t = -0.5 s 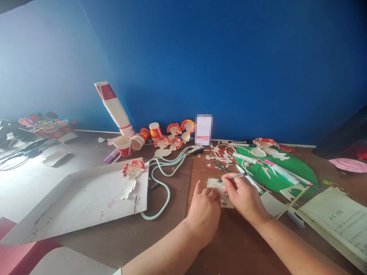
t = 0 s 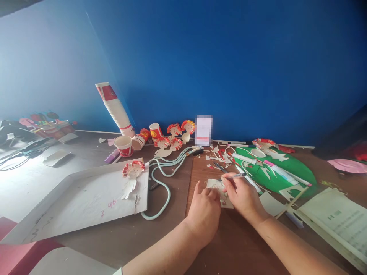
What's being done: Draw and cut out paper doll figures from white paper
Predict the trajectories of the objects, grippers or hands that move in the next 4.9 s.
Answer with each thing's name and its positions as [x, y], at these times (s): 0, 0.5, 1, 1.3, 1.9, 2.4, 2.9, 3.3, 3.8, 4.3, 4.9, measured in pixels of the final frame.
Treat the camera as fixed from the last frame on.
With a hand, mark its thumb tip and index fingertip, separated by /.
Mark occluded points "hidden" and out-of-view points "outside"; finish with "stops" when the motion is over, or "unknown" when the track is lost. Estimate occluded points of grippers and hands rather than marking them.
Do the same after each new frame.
pen: [232, 177] [232, 178] [231, 178] [231, 178] [233, 177] [232, 179] [232, 179] [232, 178] [233, 176] [247, 172] [240, 178]
right hand: [225, 178]/[223, 177] [226, 179]/[225, 178] [225, 180]/[224, 178] [225, 179]/[224, 178] [225, 179]/[223, 177] [225, 181]/[224, 179] [225, 180]/[224, 178] [225, 180]/[225, 178] [224, 178]/[224, 176] [235, 174]/[233, 172] [231, 180]/[232, 179]

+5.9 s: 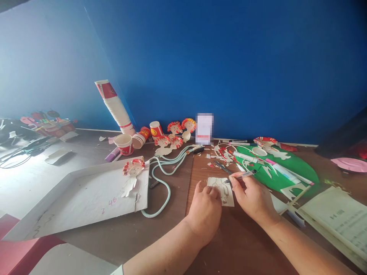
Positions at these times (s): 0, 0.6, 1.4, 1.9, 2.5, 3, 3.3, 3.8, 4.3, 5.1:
pen: [240, 176] [238, 177] [236, 174] [237, 173] [246, 181] [237, 195] [236, 198] [236, 198] [235, 197] [258, 181]
left hand: [219, 207]/[218, 200] [218, 208]/[218, 202] [218, 209]/[218, 201] [218, 206]/[219, 199] [217, 207]/[219, 200] [218, 205]/[220, 198] [216, 204]/[222, 196] [202, 188]/[206, 177] stops
right hand: [231, 178]/[232, 177] [231, 178]/[231, 177] [228, 175]/[228, 173] [228, 175]/[229, 174] [239, 176]/[233, 168] [232, 191]/[223, 184] [231, 193]/[225, 189] [233, 195]/[225, 189] [232, 194]/[224, 188] [253, 181]/[247, 170]

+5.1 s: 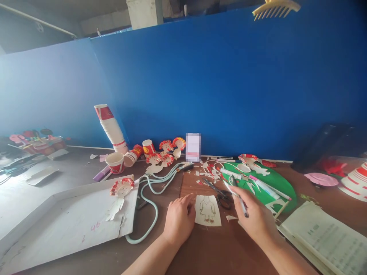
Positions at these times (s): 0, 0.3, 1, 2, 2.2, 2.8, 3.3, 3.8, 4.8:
pen: [240, 198] [253, 195] [253, 192] [253, 194] [249, 194] [247, 197] [245, 199] [236, 199] [248, 194]
pale blue cable: [154, 198] [154, 198] [148, 196] [170, 192] [168, 181] [161, 185] stops
left hand: [191, 206]/[194, 196] [186, 201]/[189, 190] [143, 190]/[146, 191] [191, 179]/[195, 173] [170, 173]/[167, 161] [206, 196]/[209, 190] [207, 197]/[213, 192] [209, 200]/[217, 195] [199, 194]/[193, 198]
right hand: [235, 198]/[230, 187] [246, 190]/[242, 183] [246, 192]/[242, 182] [241, 189]/[231, 187] [237, 190]/[229, 191] [235, 194]/[226, 192] [232, 194]/[225, 194] [229, 195]/[221, 193] [253, 198]/[241, 184]

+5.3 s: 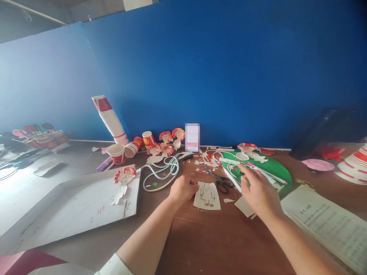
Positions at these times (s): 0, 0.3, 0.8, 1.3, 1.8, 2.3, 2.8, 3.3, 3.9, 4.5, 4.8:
small white paper sheet: [207, 196] [208, 188] [205, 177] [201, 171] [198, 166] [193, 161] [189, 146] [190, 149] [196, 151] [200, 154] [197, 154]
paper doll body template: [208, 195] [209, 190] [216, 192] [212, 198] stops
black scissors: [221, 181] [221, 181] [221, 181] [221, 181] [221, 181] [219, 179] [221, 164] [215, 171] stops
left hand: [197, 187]/[194, 191] [200, 179]/[196, 182] [196, 170]/[193, 175] [192, 167]/[190, 171] [200, 169]/[198, 167] [194, 167]/[194, 163] [192, 152]/[190, 150] [193, 155]/[191, 151] [200, 158]/[199, 153] [201, 159]/[202, 156] [201, 158]/[201, 155]
right hand: [245, 177]/[239, 164] [224, 184]/[222, 177] [219, 188]/[218, 179] [218, 179]/[217, 174] [210, 172]/[210, 167] [229, 184]/[222, 181] [223, 169]/[218, 163] [214, 174]/[210, 169] [213, 177]/[209, 174] [214, 175]/[210, 173] [215, 175]/[211, 173]

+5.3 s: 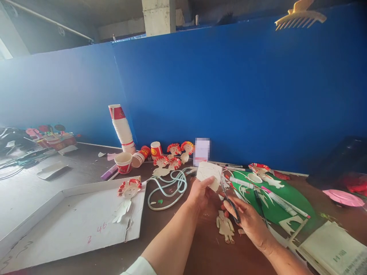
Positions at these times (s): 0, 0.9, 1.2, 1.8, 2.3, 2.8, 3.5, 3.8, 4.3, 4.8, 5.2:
small white paper sheet: [209, 175] [214, 174] stops
left hand: [214, 177]/[212, 172] [215, 178]/[215, 174] [216, 177]/[215, 174] [216, 178]/[216, 174] [217, 177]/[216, 175] [217, 176]/[215, 173] [223, 182]/[219, 176] [222, 182]/[219, 177] stops
right hand: [225, 202]/[219, 196] [226, 201]/[221, 202] [226, 201]/[221, 205] [225, 202]/[223, 207] [225, 203]/[224, 209] [224, 203]/[220, 202] [226, 201]/[221, 197] [227, 200]/[227, 210] [227, 201]/[225, 208] stops

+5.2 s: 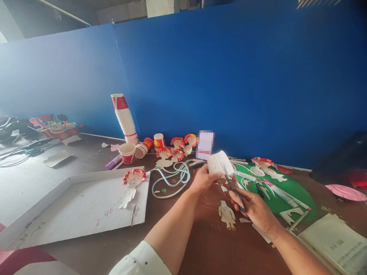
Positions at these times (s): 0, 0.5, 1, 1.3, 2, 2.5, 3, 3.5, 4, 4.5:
right hand: [229, 193]/[226, 197] [229, 192]/[223, 194] [230, 192]/[222, 190] [229, 192]/[222, 188] [229, 193]/[223, 188] [230, 192]/[224, 191] [231, 192]/[224, 190] [231, 192]/[224, 188] [231, 191]/[223, 189] [230, 192]/[226, 196]

